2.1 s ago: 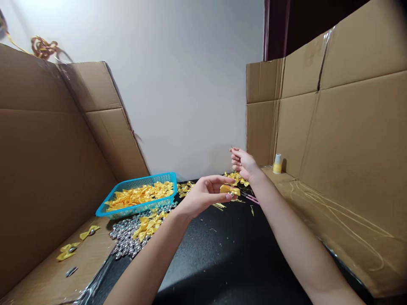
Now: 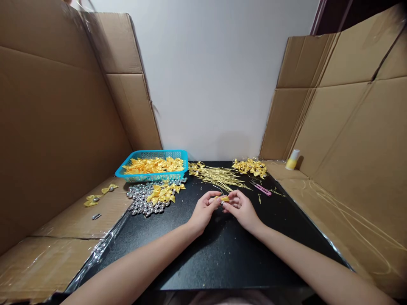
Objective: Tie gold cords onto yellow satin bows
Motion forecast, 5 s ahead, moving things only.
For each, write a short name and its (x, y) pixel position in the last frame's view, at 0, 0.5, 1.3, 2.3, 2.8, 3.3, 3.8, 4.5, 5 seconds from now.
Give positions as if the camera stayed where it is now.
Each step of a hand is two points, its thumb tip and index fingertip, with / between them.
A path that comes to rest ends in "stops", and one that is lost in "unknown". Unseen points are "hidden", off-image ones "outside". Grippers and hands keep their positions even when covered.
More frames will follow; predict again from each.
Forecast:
yellow satin bow with bell: (223, 199) (223, 200) (224, 207) (224, 208) (224, 206) (221, 204) (223, 206) stops
thin yellow thread with needle: hidden hidden (223, 194) (227, 200) (229, 199) (227, 202) (230, 210) stops
left hand: (223, 198)/(222, 195) (226, 201)/(222, 196) (228, 206)/(222, 200) (229, 207)/(225, 199) (228, 208)/(223, 199) (226, 206)/(221, 199) (228, 210)/(223, 201) (228, 209)/(225, 213) (227, 209)/(224, 208)
right hand: (222, 203)/(229, 199) (227, 196)/(229, 199) (228, 196)/(228, 195) (223, 199)/(235, 205) (226, 199)/(233, 206) (224, 207)/(226, 210) (224, 203)/(228, 209) (223, 205)/(227, 212) (226, 199)/(236, 208)

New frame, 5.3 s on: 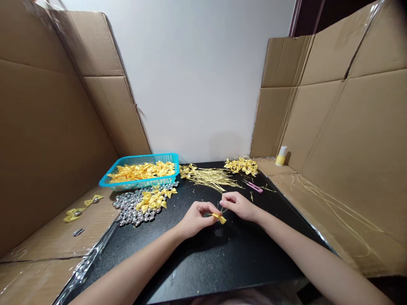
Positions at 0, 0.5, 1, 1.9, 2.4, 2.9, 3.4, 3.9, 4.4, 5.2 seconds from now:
yellow satin bow with bell: (219, 218) (216, 216) (215, 211) (213, 219) (220, 226) (217, 227) stops
thin yellow thread with needle: (222, 209) (225, 203) (229, 213) (215, 200) (210, 210) stops
gold cord: hidden hidden hidden hidden hidden hidden hidden (210, 186) (209, 191) (211, 195)
left hand: (221, 218)/(221, 219) (215, 217)/(223, 221) (212, 222)/(218, 220) (218, 240)/(216, 223) (234, 249)/(223, 222) (206, 214)/(203, 208) (198, 191)/(200, 185) (207, 183)/(205, 191) (206, 191)/(206, 200) (208, 196)/(205, 196)
right hand: (217, 202)/(229, 207) (230, 190)/(236, 196) (238, 211)/(248, 214) (215, 190)/(215, 187) (213, 187)/(212, 181) (215, 188)/(215, 182) (220, 178)/(221, 171) (214, 184)/(214, 185) (216, 195)/(218, 198) (212, 195)/(216, 194)

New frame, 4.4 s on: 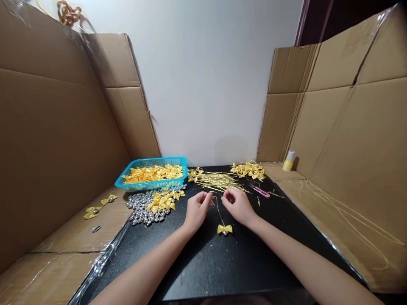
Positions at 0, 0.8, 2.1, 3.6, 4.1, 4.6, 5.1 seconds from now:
gold cord: (217, 194) (218, 198) (216, 200) (216, 202) (217, 204) stops

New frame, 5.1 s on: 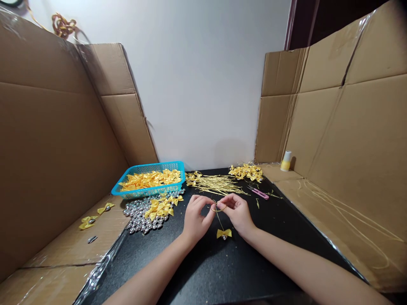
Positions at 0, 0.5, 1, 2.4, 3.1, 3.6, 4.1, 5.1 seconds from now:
left hand: (215, 204)/(215, 207) (215, 204)/(216, 207) (213, 203)/(214, 207) (216, 206)/(216, 209) (213, 203)/(214, 208) (214, 204)/(215, 208) (214, 205)/(215, 210) (219, 215)/(216, 217)

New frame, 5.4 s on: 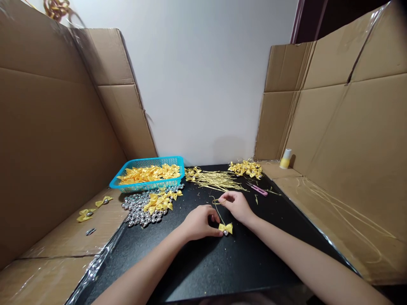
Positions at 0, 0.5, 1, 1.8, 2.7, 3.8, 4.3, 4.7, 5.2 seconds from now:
yellow satin bow with bell: (226, 229) (231, 233) (231, 233) (229, 215) stops
gold cord: (216, 202) (216, 205) (221, 211) (232, 224) (232, 227) (233, 221) stops
left hand: (223, 234)/(219, 225) (227, 236)/(225, 230) (227, 238)/(221, 233) (231, 224)/(224, 218) (232, 216)/(229, 217) (232, 218)/(231, 217) (229, 219)/(229, 213) (234, 219)/(231, 217) (235, 220)/(230, 215)
right hand: (218, 199)/(219, 202) (218, 201)/(217, 204) (221, 209)/(222, 211) (232, 217)/(234, 222) stops

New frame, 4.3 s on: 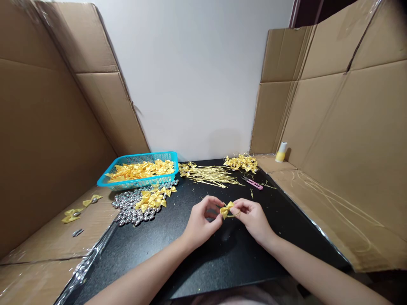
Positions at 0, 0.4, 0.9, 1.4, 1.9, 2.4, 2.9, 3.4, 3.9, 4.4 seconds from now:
yellow satin bow with bell: (226, 210) (227, 209) (226, 210) (226, 210) (223, 209) (227, 209) (221, 208) (219, 207) (219, 207) (223, 209)
thin yellow thread with needle: hidden hidden hidden hidden hidden hidden (229, 214) (240, 208) (235, 215) (224, 220)
gold cord: (230, 216) (230, 216) (231, 218) (226, 215) (223, 212) (225, 213) hidden hidden hidden (218, 202)
left hand: (224, 215)/(224, 209) (228, 215)/(226, 213) (230, 216)/(225, 211) (229, 212)/(221, 210) (223, 213)/(219, 212) (222, 216)/(223, 218) (222, 207)/(210, 204) (221, 205)/(212, 206) (220, 207)/(221, 204) (224, 208)/(226, 205)
right hand: (229, 209)/(232, 212) (229, 209)/(232, 212) (227, 210)/(231, 215) (229, 210)/(233, 215) (227, 212)/(223, 210) (228, 211)/(226, 216) (236, 220)/(238, 227) (265, 209)/(264, 214) (263, 212)/(263, 218) (226, 226)/(233, 232)

